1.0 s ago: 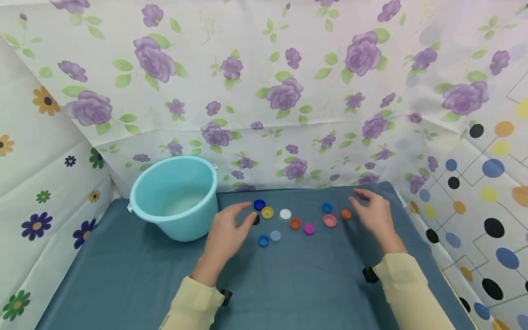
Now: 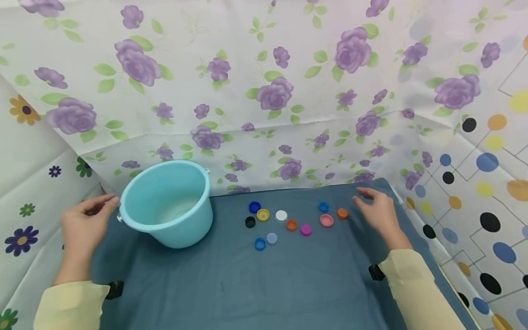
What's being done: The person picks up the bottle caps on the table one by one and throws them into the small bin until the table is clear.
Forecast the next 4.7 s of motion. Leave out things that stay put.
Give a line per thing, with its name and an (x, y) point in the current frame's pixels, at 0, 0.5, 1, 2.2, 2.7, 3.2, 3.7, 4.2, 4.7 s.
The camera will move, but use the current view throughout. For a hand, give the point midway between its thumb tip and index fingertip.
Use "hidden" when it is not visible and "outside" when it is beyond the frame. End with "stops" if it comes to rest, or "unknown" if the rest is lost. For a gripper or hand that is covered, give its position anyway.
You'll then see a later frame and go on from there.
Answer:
orange bottle cap: (342, 213) (342, 213) (342, 213) (342, 213) (341, 213) (341, 212) (339, 202) (314, 181) (258, 169)
left hand: (115, 196) (118, 201) (121, 201) stops
right hand: (349, 191) (339, 201) (335, 210) (336, 212) (336, 213) (336, 211) (332, 202) (307, 183) (255, 172)

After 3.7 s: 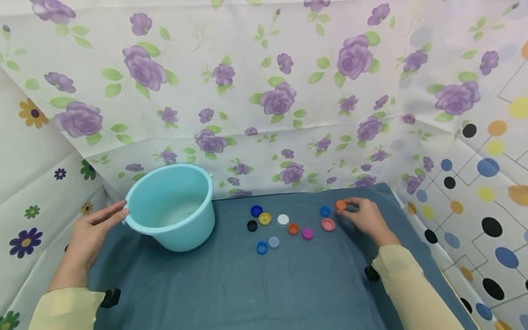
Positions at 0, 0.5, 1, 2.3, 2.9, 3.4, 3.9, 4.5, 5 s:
orange bottle cap: (341, 205) (316, 184) (261, 173) (172, 185) (179, 207) hidden hidden hidden hidden
right hand: (334, 206) (309, 187) (257, 175) (171, 187) (170, 192) (171, 190) (206, 170) (289, 164) (315, 182)

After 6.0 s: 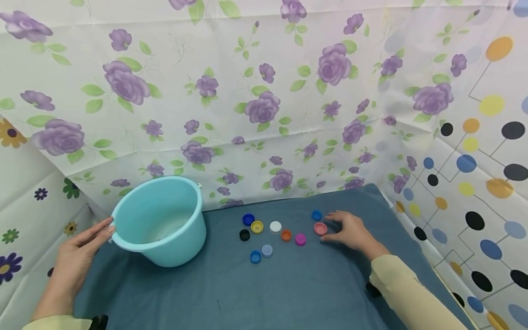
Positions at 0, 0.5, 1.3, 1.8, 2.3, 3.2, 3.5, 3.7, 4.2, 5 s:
salmon pink bottle cap: (320, 228) (320, 228) (320, 228) (320, 228) (320, 227) (311, 201) (302, 196) (294, 191) (266, 187) (205, 181)
right hand: (319, 226) (317, 227) (317, 228) (316, 228) (315, 227) (306, 203) (297, 198) (290, 194) (263, 190) (204, 185)

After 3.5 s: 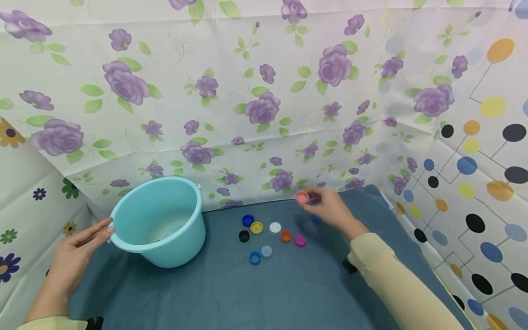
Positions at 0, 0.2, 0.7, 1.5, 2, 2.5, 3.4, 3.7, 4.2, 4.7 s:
salmon pink bottle cap: (302, 197) (294, 192) (265, 188) (204, 182) (167, 196) (148, 208) (174, 232) hidden hidden hidden
right hand: (297, 199) (290, 195) (262, 190) (203, 185) (168, 199) (149, 211) (153, 213) (153, 213) (159, 208) (208, 183)

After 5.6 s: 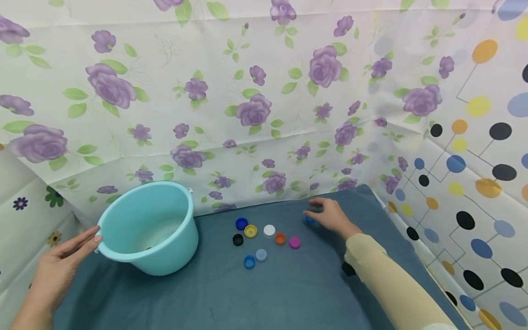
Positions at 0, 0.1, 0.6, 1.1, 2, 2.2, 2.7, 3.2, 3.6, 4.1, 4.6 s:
blue bottle cap: (309, 220) (309, 220) (309, 220) (309, 220) (311, 217) (311, 217) (309, 215) (299, 205) (287, 202) (273, 198) (250, 187)
right hand: (302, 205) (303, 207) (305, 212) (304, 215) (305, 216) (306, 216) (304, 213) (292, 205) (283, 203) (272, 199) (251, 189)

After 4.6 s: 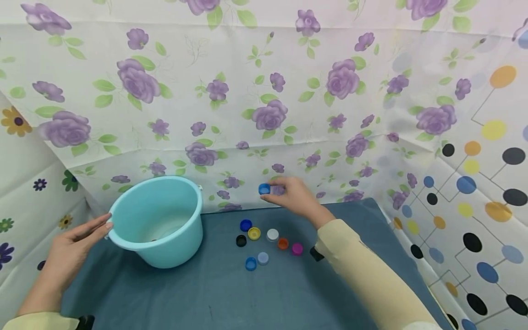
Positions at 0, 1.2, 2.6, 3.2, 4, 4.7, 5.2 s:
blue bottle cap: (264, 189) (155, 207) hidden hidden hidden hidden hidden
right hand: (260, 191) (153, 208) (155, 204) (202, 188) (267, 196) (293, 229) (299, 243)

